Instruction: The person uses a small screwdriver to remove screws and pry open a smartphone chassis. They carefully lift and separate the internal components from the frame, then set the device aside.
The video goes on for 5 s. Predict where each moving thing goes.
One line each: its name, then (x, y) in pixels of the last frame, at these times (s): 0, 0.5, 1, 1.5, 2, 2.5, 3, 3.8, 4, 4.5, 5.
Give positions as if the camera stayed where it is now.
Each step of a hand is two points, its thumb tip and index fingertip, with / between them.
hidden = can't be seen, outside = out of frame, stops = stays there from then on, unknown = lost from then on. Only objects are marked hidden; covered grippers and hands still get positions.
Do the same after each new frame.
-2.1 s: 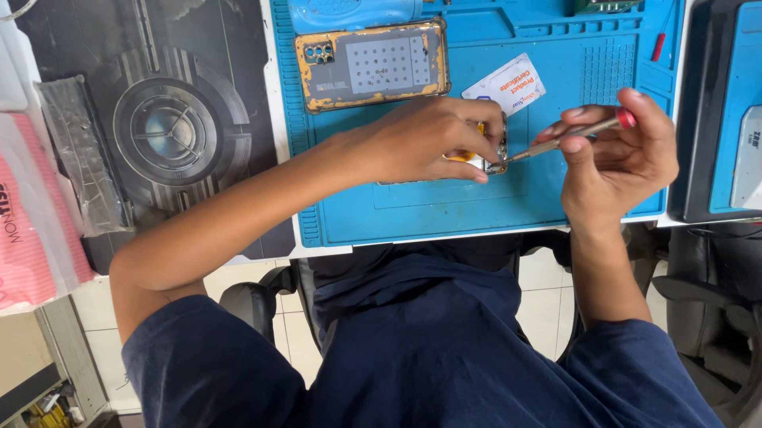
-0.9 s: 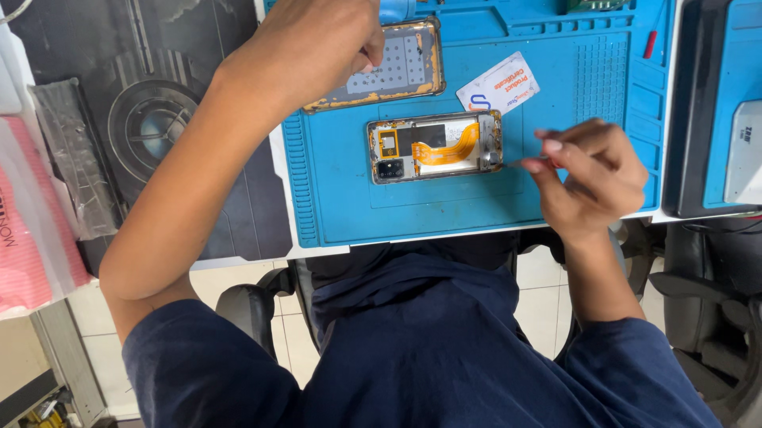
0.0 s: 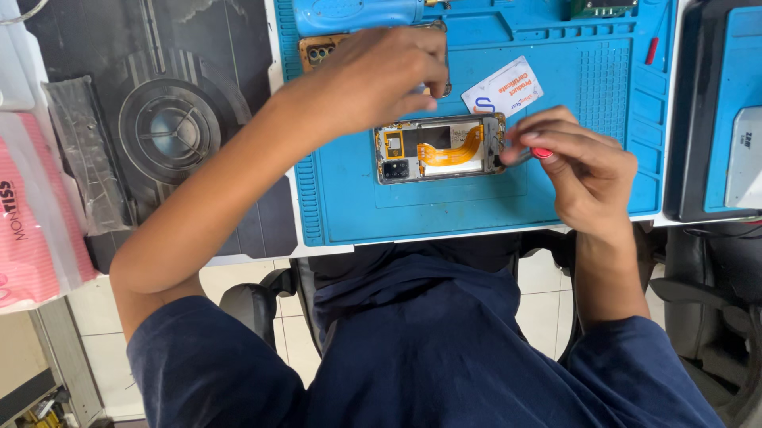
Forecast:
left hand: (433, 109)/(434, 94) (428, 146)/(429, 119) (429, 145)/(428, 119) (429, 143)/(428, 117) (428, 144)/(428, 118) (429, 145)/(428, 117) (431, 147)/(429, 119) (411, 193)/(402, 101) (413, 192)/(405, 103) (518, 163)/(528, 118) (531, 196)/(521, 192)
right hand: (530, 155)/(525, 141) (538, 168)/(546, 128) (523, 153)/(539, 117) (528, 142)/(539, 117) (532, 144)/(530, 125) (527, 152)/(526, 126) (518, 160)/(532, 132) (516, 157)/(539, 146) (527, 148)/(542, 137) (542, 153)/(550, 137) (526, 150)/(542, 142)

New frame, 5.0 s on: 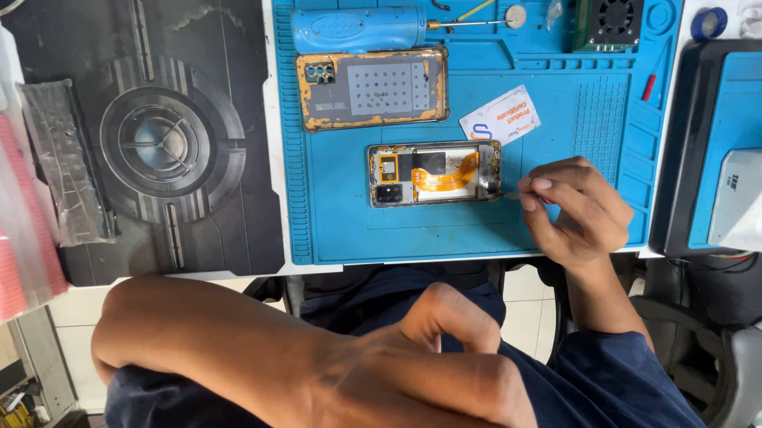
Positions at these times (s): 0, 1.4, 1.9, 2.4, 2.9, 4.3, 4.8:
opened smartphone with orange flex cable: (435, 174) (435, 174) (435, 174) (441, 172) (440, 177) (442, 169) (435, 128)
small silver screwdriver with red cap: (522, 195) (618, 166) (629, 130) (599, 122) (589, 150) hidden hidden
left hand: (528, 235)/(519, 230) (422, 121)/(415, 112) (368, 89)/(383, 71) (399, 215)/(400, 144) (395, 214)/(402, 137) (436, 230)/(409, 163) (431, 181)/(384, 113)
right hand: (523, 183)/(540, 178) (640, 167)/(719, 156) (646, 126)/(697, 108) (578, 131)/(590, 101) (555, 151)/(561, 111) (470, 212)/(554, 127) (502, 212)/(550, 132)

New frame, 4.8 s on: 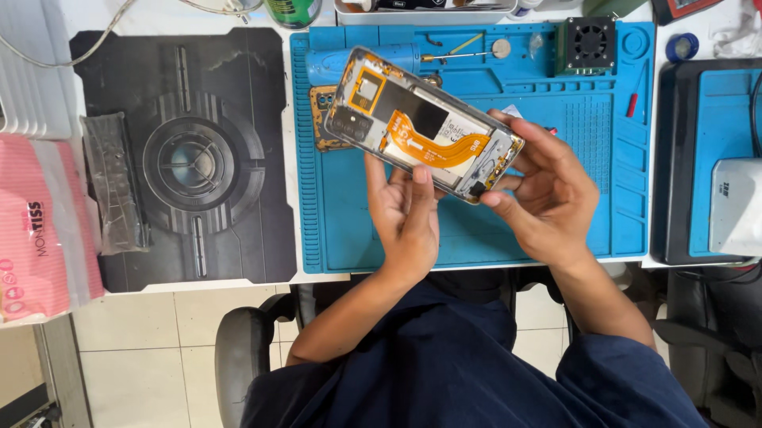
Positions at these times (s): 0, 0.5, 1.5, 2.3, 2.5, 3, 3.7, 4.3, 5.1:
opened smartphone with orange flex cable: (423, 126) (433, 116) (407, 82) (434, 83) (445, 109) (457, 134) (455, 137) stops
left hand: (421, 169)/(381, 120) (442, 168)/(398, 115) (395, 136)/(407, 103) (407, 140)/(429, 117) (454, 162)/(431, 110) (465, 158)/(446, 100) (455, 152)/(446, 100) (458, 155)/(448, 102) (452, 153)/(445, 105)
right hand: (486, 195)/(518, 122) (490, 190)/(528, 130) (475, 148)/(489, 100) (470, 161)/(485, 95) (483, 172)/(450, 122) (515, 185)/(490, 151) outside outside (737, 247)/(734, 234)

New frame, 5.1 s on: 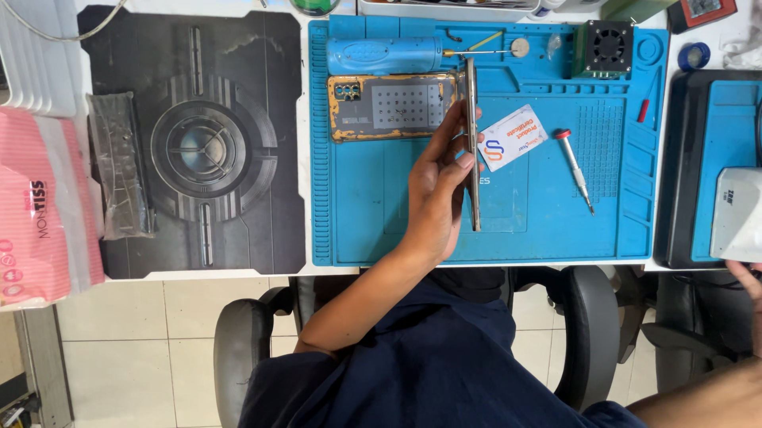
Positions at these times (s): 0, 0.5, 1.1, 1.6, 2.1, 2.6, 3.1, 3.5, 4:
opened smartphone with orange flex cable: (473, 144) (472, 143) (471, 141) (471, 146) (474, 164) (477, 155) stops
left hand: (470, 157)/(462, 107) (468, 154)/(459, 106) (470, 155)/(463, 103) (471, 158)/(459, 105) (483, 175)/(460, 115) (486, 169)/(458, 111) stops
right hand: (734, 257)/(731, 245) (746, 252)/(739, 249) (758, 267)/(748, 264) (760, 280)/(747, 280) (541, 200)/(544, 187) (502, 164)/(503, 145) (502, 159)/(503, 140) (499, 158)/(505, 142) (501, 158)/(508, 145)

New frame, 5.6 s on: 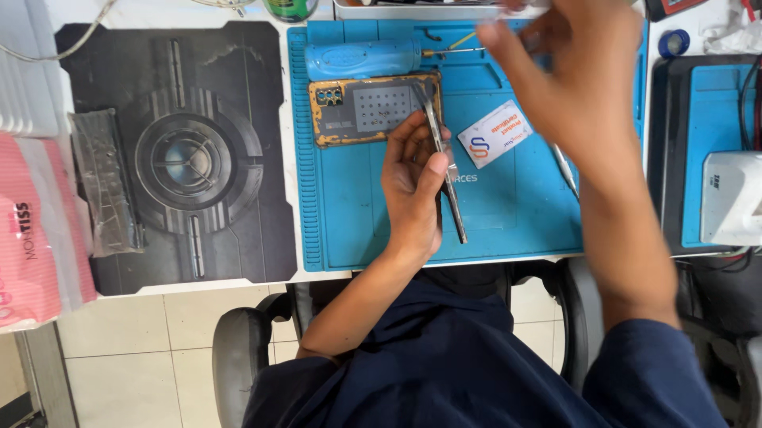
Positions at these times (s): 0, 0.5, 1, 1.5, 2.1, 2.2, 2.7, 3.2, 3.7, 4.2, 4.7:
opened smartphone with orange flex cable: (441, 160) (433, 164) (432, 164) (440, 158) (438, 150) (441, 150) (434, 150) (428, 149) (429, 150) (419, 149) (440, 176)
black-handled scissors: hidden hidden hidden (501, 198) (471, 200) (472, 195) (470, 191) (475, 192) (477, 190) (553, 117) (600, 121)
left hand: (443, 156)/(426, 114) (436, 158)/(419, 120) (424, 148)/(424, 121) (432, 153)/(427, 109) (436, 160)/(422, 105) (441, 162)/(421, 103) (439, 163)/(413, 106) (439, 163)/(407, 107) (441, 161)/(409, 111) (381, 151)/(440, 103) (382, 148)/(464, 127)

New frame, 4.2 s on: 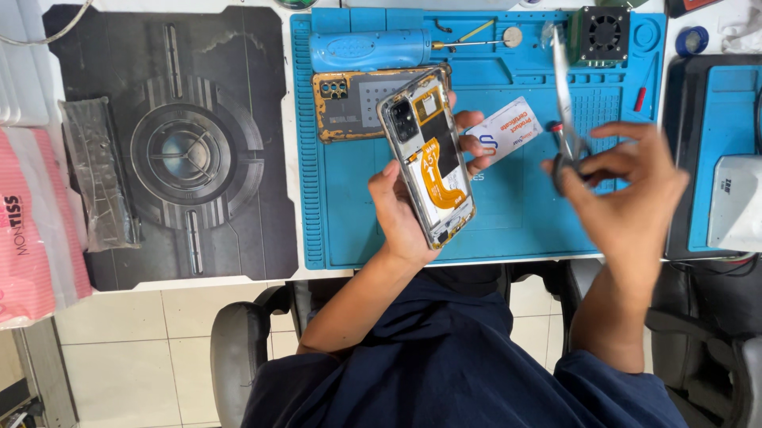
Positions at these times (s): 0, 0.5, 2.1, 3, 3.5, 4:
opened smartphone with orange flex cable: (426, 157) (449, 189) (412, 190) (410, 191) (404, 195) (411, 195)
black-handled scissors: (568, 125) (613, 127) (583, 141) (611, 122) hidden hidden
left hand: (387, 159)/(450, 107) (388, 159)/(475, 136) (409, 200)/(432, 160) (389, 199)/(428, 183) (403, 207)/(421, 192) (402, 209)/(423, 192)
right hand: (556, 169)/(589, 146) (614, 164)/(644, 168) (625, 21)/(634, 13) (632, 133)/(640, 124) unknown

